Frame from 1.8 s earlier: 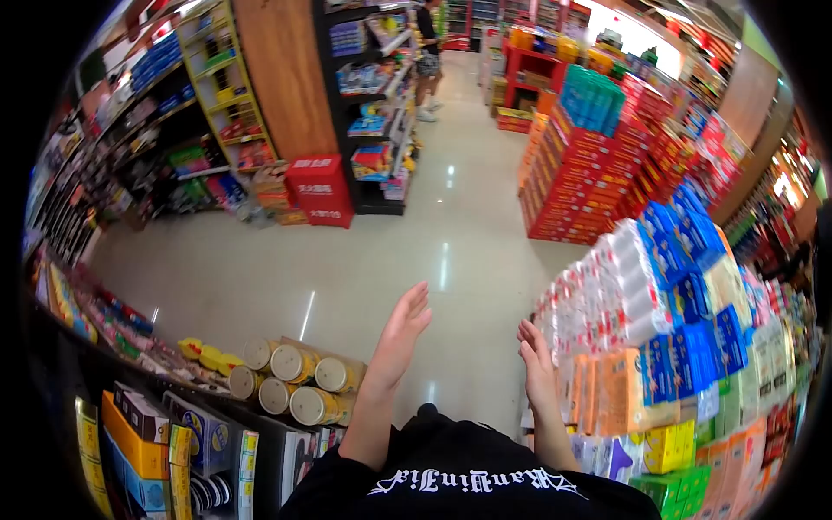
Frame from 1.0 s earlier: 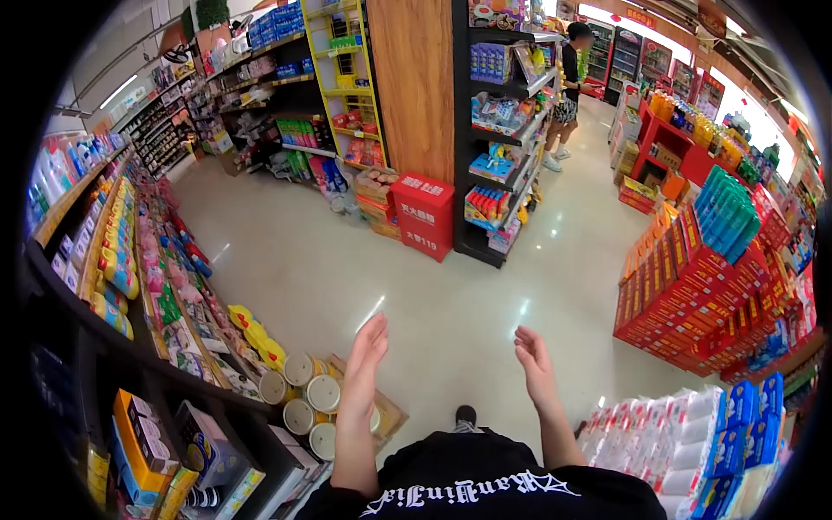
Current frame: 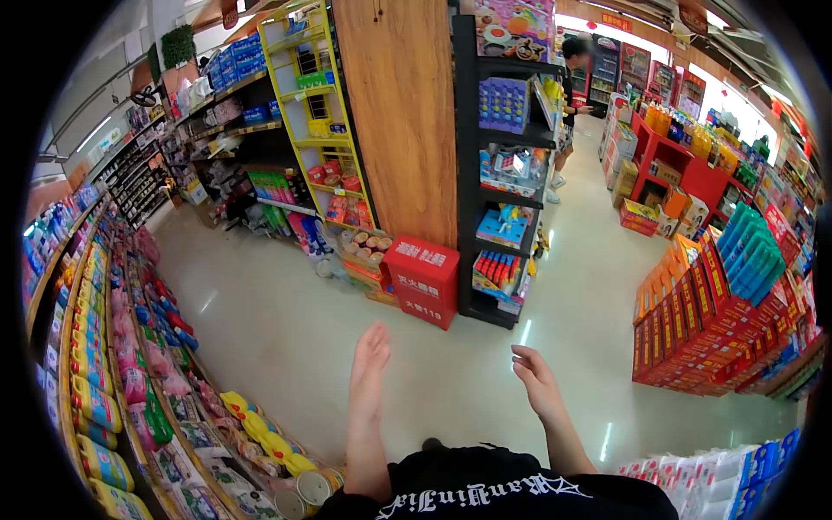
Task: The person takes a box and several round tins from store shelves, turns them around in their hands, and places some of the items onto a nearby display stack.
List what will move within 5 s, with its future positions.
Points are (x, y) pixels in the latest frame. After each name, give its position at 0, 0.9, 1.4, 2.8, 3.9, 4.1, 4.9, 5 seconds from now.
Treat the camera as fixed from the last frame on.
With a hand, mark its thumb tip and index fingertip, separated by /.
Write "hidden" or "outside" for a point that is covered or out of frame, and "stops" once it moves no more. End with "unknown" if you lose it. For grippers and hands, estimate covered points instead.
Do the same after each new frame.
green mosquito repellent box: hidden hidden (317, 77) (317, 77) (322, 74) (324, 82) (287, 89) (290, 99)
left hand: (385, 350)/(377, 326) (325, 212)/(321, 211) (330, 195)/(326, 196) (282, 107)/(283, 100) (314, 78)/(317, 72) (313, 83)/(316, 78) (276, 95)/(282, 84) (273, 107)/(283, 94)
right hand: (517, 368)/(514, 352) (439, 210)/(442, 207) (413, 194)/(417, 195) (319, 93)/(318, 85) (313, 81)/(316, 73) (312, 88)/(315, 81) (274, 104)/(284, 86) (271, 116)/(285, 96)

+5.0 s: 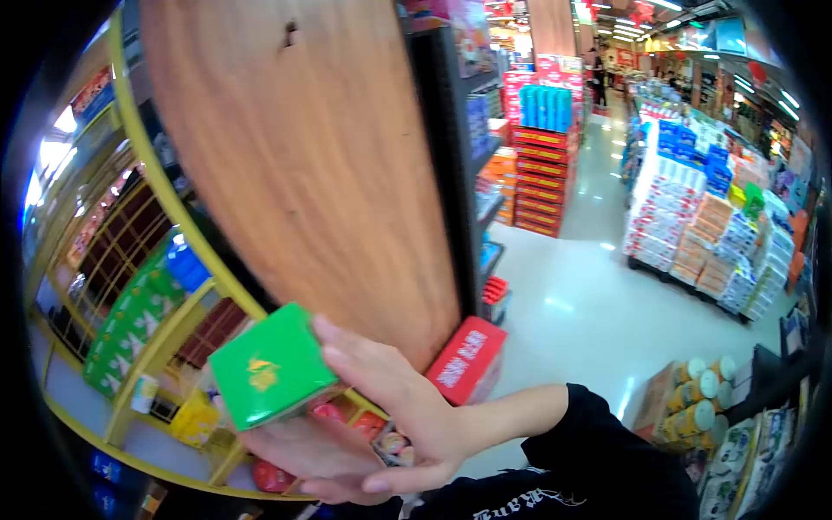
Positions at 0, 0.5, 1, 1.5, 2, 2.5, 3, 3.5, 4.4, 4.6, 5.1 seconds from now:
green mosquito repellent box: (274, 368) (713, 294) (735, 263) (719, 208) (720, 185) (749, 199) (754, 185) (747, 179) (774, 191) (776, 195) (771, 178)
left hand: (308, 461)/(213, 387) (731, 374)/(701, 272) (740, 286)/(727, 232) (723, 217)/(710, 182) (737, 187)/(712, 164) (755, 191)/(742, 180) (755, 176)/(749, 168) (749, 171)/(742, 162) (774, 185)/(768, 172) (776, 188)/(773, 177) (772, 176)/(767, 163)
right hand: (367, 482)/(325, 347) (742, 342)/(743, 287) (743, 270)/(753, 265) (725, 205)/(735, 205) (730, 188)/(737, 181) (759, 196)/(759, 196) (759, 182)/(762, 183) (751, 172)/(755, 172) (779, 187)/(779, 185) (781, 191)/(781, 190) (774, 173)/(776, 173)

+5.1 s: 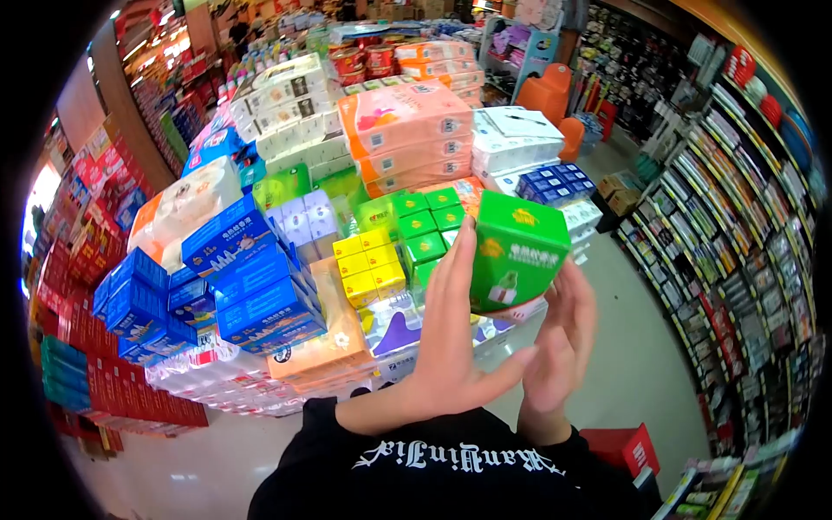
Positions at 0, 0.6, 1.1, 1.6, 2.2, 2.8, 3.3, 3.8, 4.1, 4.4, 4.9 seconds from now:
green mosquito repellent box: (515, 255) (430, 210) (419, 214) (419, 214) (419, 214) hidden hidden hidden hidden hidden hidden
left hand: (528, 348)/(466, 237) (443, 211)/(390, 188) (402, 239)/(364, 234) (381, 442)/(325, 477) unknown
right hand: (562, 328)/(570, 254) (425, 211)/(433, 188) (453, 213)/(442, 178) (432, 376)/(387, 349) outside unknown

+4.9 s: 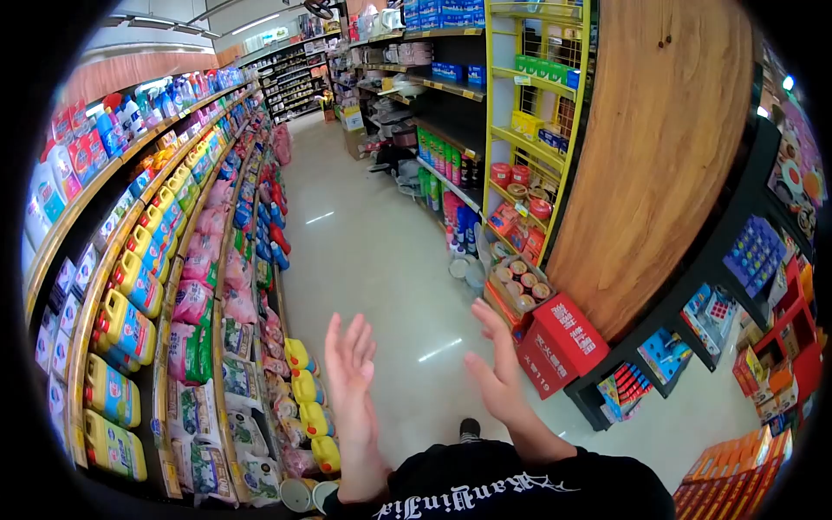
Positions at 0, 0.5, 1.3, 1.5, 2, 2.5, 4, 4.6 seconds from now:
green mosquito repellent box: (556, 73) (556, 73) (556, 73) (556, 73) (556, 73) (572, 75) (500, 128) (408, 244)
left hand: (367, 362)/(337, 316) (450, 239)/(428, 218) (438, 136)/(431, 134) (451, 127)/(443, 126) (505, 88)/(509, 80) (562, 74)/(567, 72) (481, 123)/(493, 93) (387, 218)/(441, 214)
right hand: (466, 357)/(478, 312) (511, 263)/(517, 239) (491, 160)/(498, 152) (507, 151)/(514, 147) (534, 95)/(538, 85) (573, 69)/(578, 64) (453, 114)/(476, 110) (381, 198)/(375, 250)

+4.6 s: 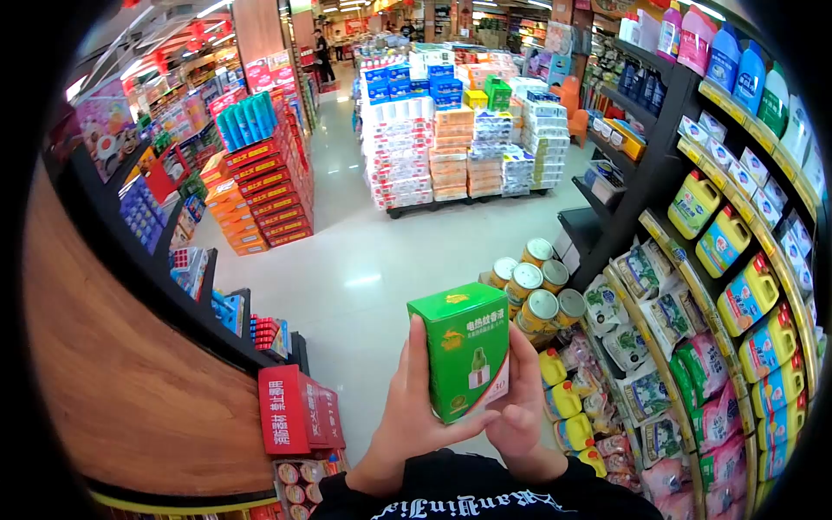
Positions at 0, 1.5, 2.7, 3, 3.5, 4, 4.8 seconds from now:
green mosquito repellent box: (462, 351) (452, 116) (474, 86) (465, 88) (486, 73) (494, 73) (481, 65)
left hand: (491, 414)/(410, 313) (467, 125)/(428, 95) (480, 90)/(461, 72) (472, 92)/(454, 78) (490, 81)/(476, 61) (498, 79)/(485, 66) (484, 70)/(473, 58)
right hand: (506, 410)/(508, 321) (459, 120)/(467, 104) (475, 86)/(485, 82) (466, 85)/(476, 85) (487, 71)/(494, 70) (494, 70)/(502, 70) (480, 62)/(488, 61)

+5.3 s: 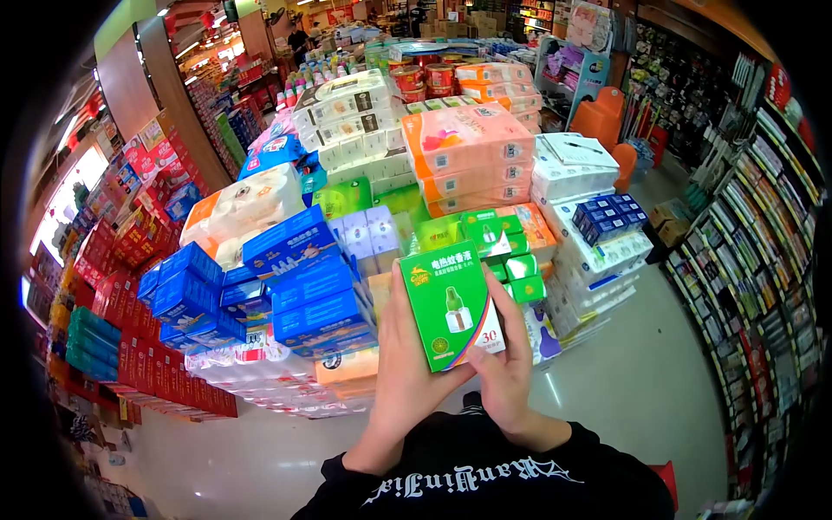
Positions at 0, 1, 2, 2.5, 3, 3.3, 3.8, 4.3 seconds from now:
green mosquito repellent box: (451, 305) (531, 237) (512, 229) stops
left hand: (478, 357)/(396, 269) (510, 280)/(484, 233) (490, 259)/(462, 239) (496, 263)/(460, 241) (482, 285)/(433, 263) (442, 319)/(383, 296) (354, 484)/(296, 480) unknown
right hand: (468, 350)/(493, 275) (549, 236)/(555, 219) (522, 254)/(533, 214) (520, 251)/(533, 217) (516, 248)/(538, 205) (476, 281)/(487, 231) (358, 454)/(337, 411) outside

